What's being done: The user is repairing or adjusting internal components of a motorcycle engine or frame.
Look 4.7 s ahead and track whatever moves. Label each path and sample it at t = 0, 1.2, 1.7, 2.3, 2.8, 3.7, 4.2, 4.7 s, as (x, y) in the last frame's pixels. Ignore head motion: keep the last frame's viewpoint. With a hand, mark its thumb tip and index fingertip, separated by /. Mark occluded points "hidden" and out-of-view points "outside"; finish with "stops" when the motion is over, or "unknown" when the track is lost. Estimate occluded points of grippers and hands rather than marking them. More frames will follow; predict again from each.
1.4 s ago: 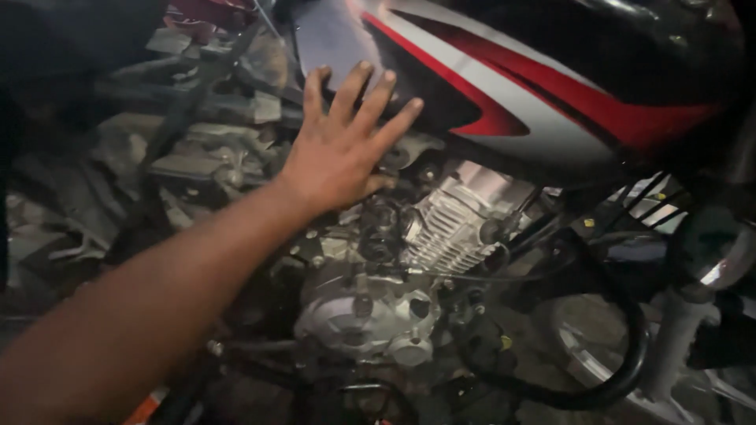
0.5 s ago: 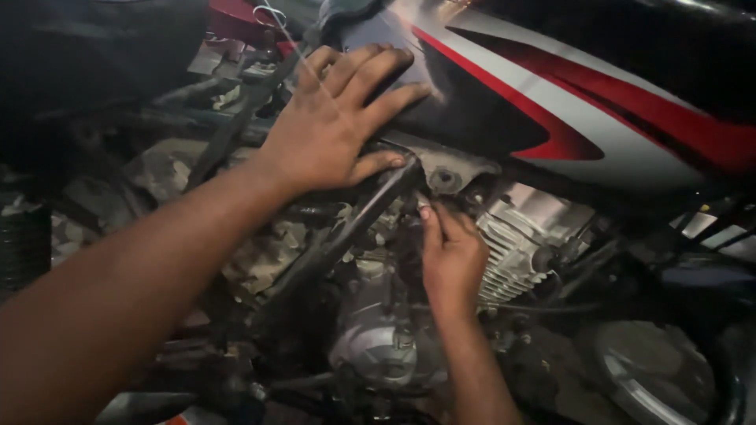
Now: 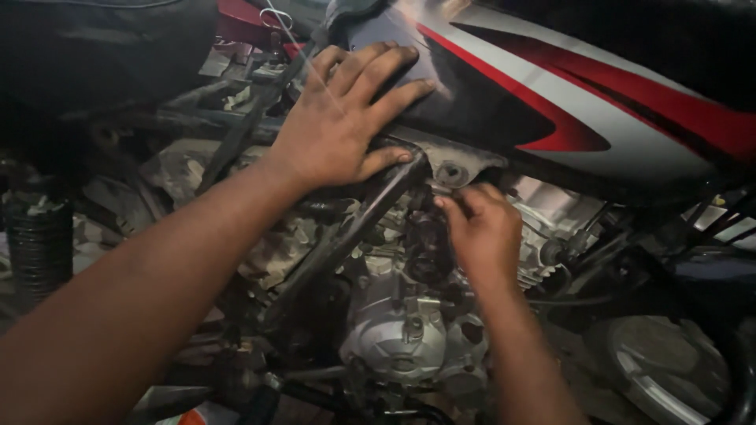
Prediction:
small metal wrench: (441, 189) (458, 184) stops
left hand: (406, 161)/(428, 81) (421, 146)/(446, 69) (392, 148)/(429, 72) (320, 144)/(270, 60) (313, 130)/(253, 85) (302, 126)/(256, 86) (308, 130)/(257, 85) (306, 140)/(252, 74)
right hand: (436, 201)/(451, 192) (501, 273)/(497, 260) (500, 291)/(498, 276) (458, 295)/(468, 281) (450, 306)/(469, 278) (445, 297)/(468, 283) (452, 296)/(472, 278) (448, 311)/(468, 271)

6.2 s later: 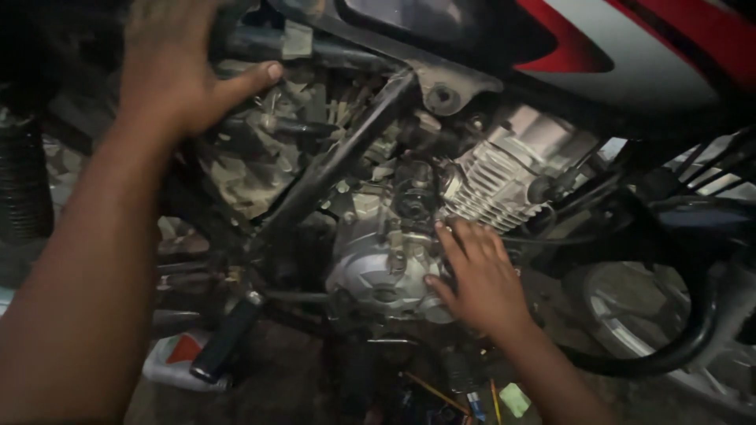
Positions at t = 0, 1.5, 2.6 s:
left hand: (273, 81)/outside (403, 219)/(406, 183) (455, 199)/(435, 163)

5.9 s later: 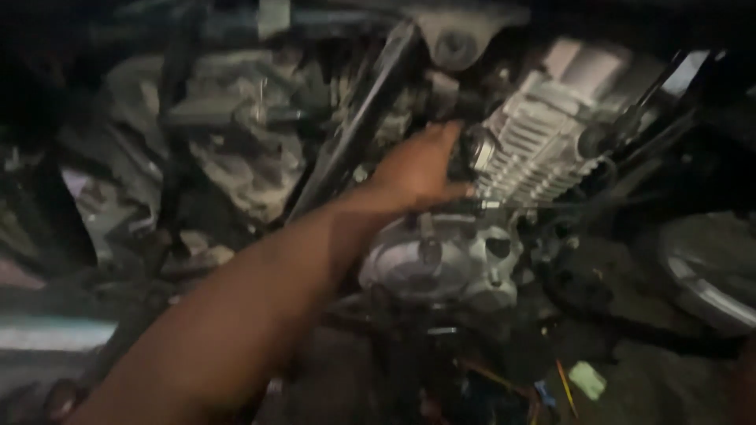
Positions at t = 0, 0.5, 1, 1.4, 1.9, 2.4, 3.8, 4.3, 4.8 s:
small metal wrench: (444, 85) (444, 85) (438, 89) (428, 108) (432, 105) (431, 99) (427, 104) (434, 99) (429, 104)
left hand: (469, 194)/(456, 123) (457, 195)/(453, 124) (453, 195)/(452, 153) (452, 194)/(450, 175) (450, 197)/(457, 159) (452, 197)/(452, 169) (449, 194)/(440, 174) (455, 191)/(452, 177) (453, 194)/(451, 148)

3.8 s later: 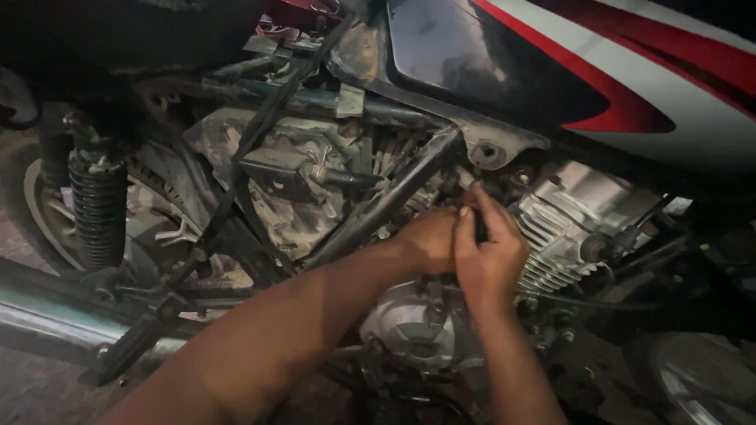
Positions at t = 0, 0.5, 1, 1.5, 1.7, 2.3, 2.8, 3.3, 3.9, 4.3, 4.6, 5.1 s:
left hand: (477, 259)/(469, 239) (481, 257)/(479, 244) (480, 260)/(482, 218) (478, 263)/(486, 235) (483, 265)/(492, 225) (480, 264)/(497, 225) (474, 262)/(486, 238) (461, 271)/(478, 239) (461, 266)/(493, 219) (479, 276)/(492, 233) (480, 281)/(487, 237) (475, 277)/(482, 240)
right hand: (468, 210)/(477, 183) (461, 206)/(484, 174) (459, 213)/(476, 183) (465, 211)/(475, 188) (462, 214)/(486, 180) (458, 220)/(478, 191) (459, 223)/(475, 183) (462, 220)/(477, 185) (464, 225)/(477, 187) (467, 228)/(478, 193) (466, 230)/(478, 197) (475, 232)/(492, 192)

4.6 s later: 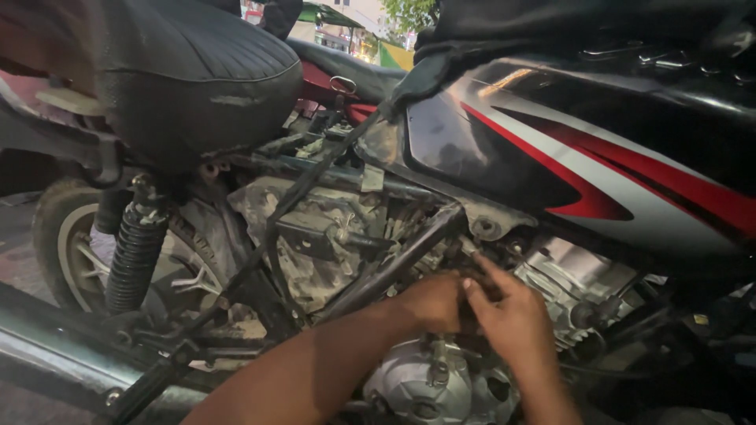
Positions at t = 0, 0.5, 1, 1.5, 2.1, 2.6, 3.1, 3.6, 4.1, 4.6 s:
left hand: (481, 333)/(487, 293) (476, 329)/(483, 295) (481, 335)/(491, 288) (480, 328)/(497, 291) (474, 322)/(482, 281) (463, 306)/(476, 284) (466, 312)/(485, 282) (469, 315)/(478, 282) (471, 324)/(474, 276) (466, 322)/(477, 275)
right hand: (469, 284)/(480, 256) (477, 286)/(491, 252) (474, 290)/(488, 249) (468, 293)/(485, 245) (474, 296)/(484, 249) (469, 288)/(482, 243) (468, 283)/(487, 240) (476, 287)/(491, 245) (485, 300)/(490, 246) (482, 307)/(483, 249)

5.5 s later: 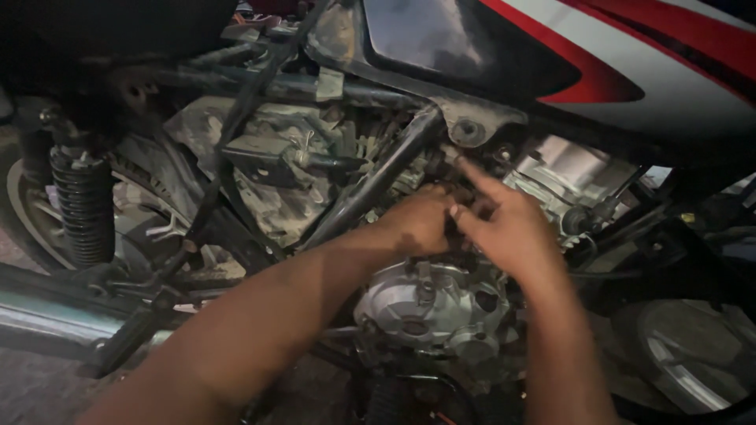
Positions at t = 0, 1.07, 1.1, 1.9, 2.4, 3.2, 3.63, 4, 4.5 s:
left hand: (463, 248)/(469, 197) (462, 249)/(470, 200) (461, 249)/(468, 202) (466, 242)/(470, 193) (467, 239)/(448, 178) (462, 224)/(453, 202) (457, 224)/(454, 216) (451, 230)/(447, 215) (448, 235)/(451, 206)
right hand: (457, 214)/(462, 162) (465, 205)/(469, 163) (464, 206)/(468, 163) (456, 204)/(470, 155) (475, 196)/(481, 171) (432, 197)/(468, 143) (439, 194)/(452, 153) (436, 196)/(458, 154) (442, 195)/(452, 161)

